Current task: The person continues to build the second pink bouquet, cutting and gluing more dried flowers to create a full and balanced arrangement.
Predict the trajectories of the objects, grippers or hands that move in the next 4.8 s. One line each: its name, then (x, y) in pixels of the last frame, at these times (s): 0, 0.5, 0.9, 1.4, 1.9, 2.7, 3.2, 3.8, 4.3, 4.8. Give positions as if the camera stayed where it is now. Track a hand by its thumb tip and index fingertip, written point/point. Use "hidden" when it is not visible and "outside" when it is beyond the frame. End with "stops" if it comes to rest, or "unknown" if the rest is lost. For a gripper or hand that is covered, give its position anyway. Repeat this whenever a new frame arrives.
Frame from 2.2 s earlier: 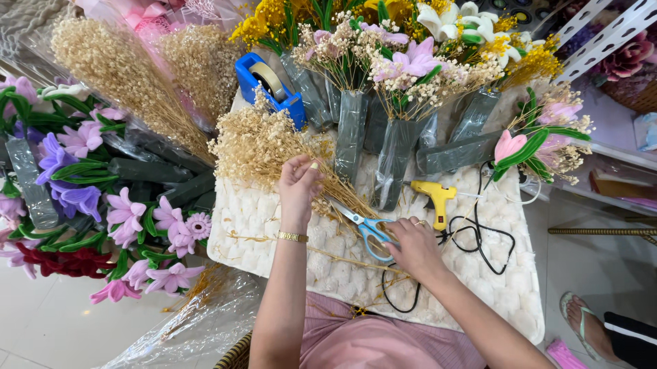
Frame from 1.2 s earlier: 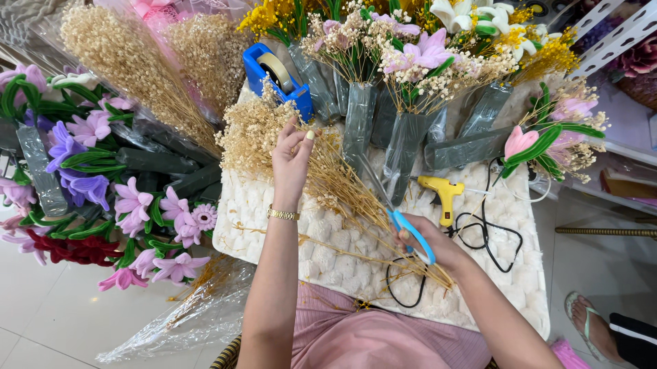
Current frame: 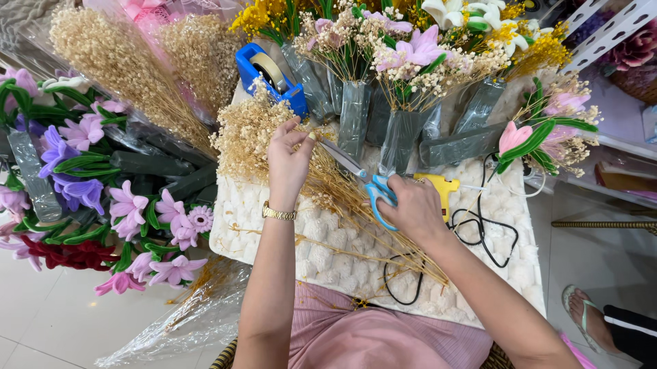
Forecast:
blue-handled scissors: (366, 178) (377, 169) (372, 198) (402, 219) stops
pink lily bouquet in foam block: (407, 99) (407, 99) (407, 99) (407, 99) (407, 99) (407, 138) (404, 153) (404, 154) (396, 152) (397, 152)
small dried flower sprig: (299, 120) (299, 101) (295, 106) (358, 147) (365, 147) (348, 108) (353, 133) (350, 134) (341, 133) (341, 130)
left hand: (313, 137)/(317, 139) (317, 138)/(320, 140) (318, 136)/(322, 138) (357, 142)/(365, 142) (370, 150)/(366, 143) (359, 109)/(359, 98) (378, 144)/(376, 137) (368, 148)/(365, 139) (363, 151)/(358, 146) (373, 137)/(366, 122)
right hand: (376, 202)/(394, 195) (387, 188)/(407, 182) (379, 220)/(386, 211) (360, 171)/(360, 163) (365, 165)/(365, 159) (385, 192)/(392, 192) (393, 207)/(394, 205) (391, 207)/(389, 202) (388, 206)/(385, 197) (388, 199)/(393, 186)

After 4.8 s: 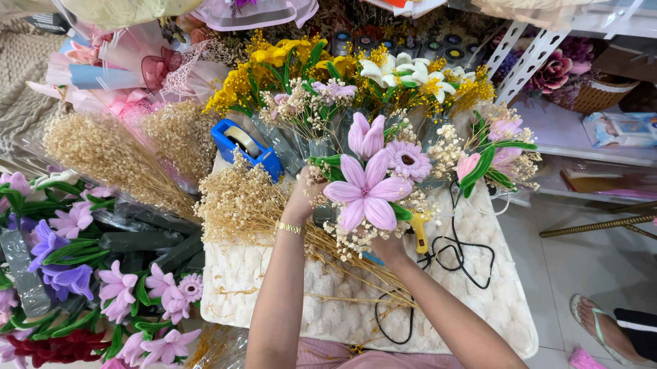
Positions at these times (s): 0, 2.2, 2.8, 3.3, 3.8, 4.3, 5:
pink lily bouquet in foam block: (375, 191) (369, 193) (371, 193) (375, 179) (370, 164) (357, 153) (357, 153)
left hand: (342, 183)/(334, 171) (342, 186)/(341, 170) (341, 189)/(339, 176) (333, 178)/(335, 171) (325, 215)/(326, 199) (236, 243)/(238, 230) (268, 250)/(268, 244)
right hand: (375, 235)/(377, 222) (375, 251)/(372, 235) (361, 229)/(380, 212) (367, 225)/(378, 207) (352, 206)/(376, 187) (362, 216)/(375, 200) (370, 265)/(365, 260)

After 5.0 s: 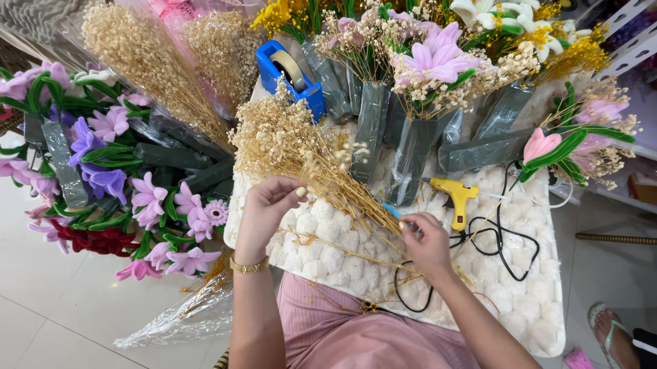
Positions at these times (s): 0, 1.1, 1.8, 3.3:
blue-handled scissors: (390, 209) (392, 213) (413, 221) (395, 215)
thin dried flower sprig: (334, 172) (338, 197) (334, 193) (331, 192)
left hand: (303, 193)/(304, 187) (310, 173)/(307, 163) (298, 165)/(295, 159) (293, 157)/(290, 149)
right hand: (400, 229)/(396, 223) (406, 218)/(401, 210) (423, 241)/(425, 232) (395, 228)/(407, 230)

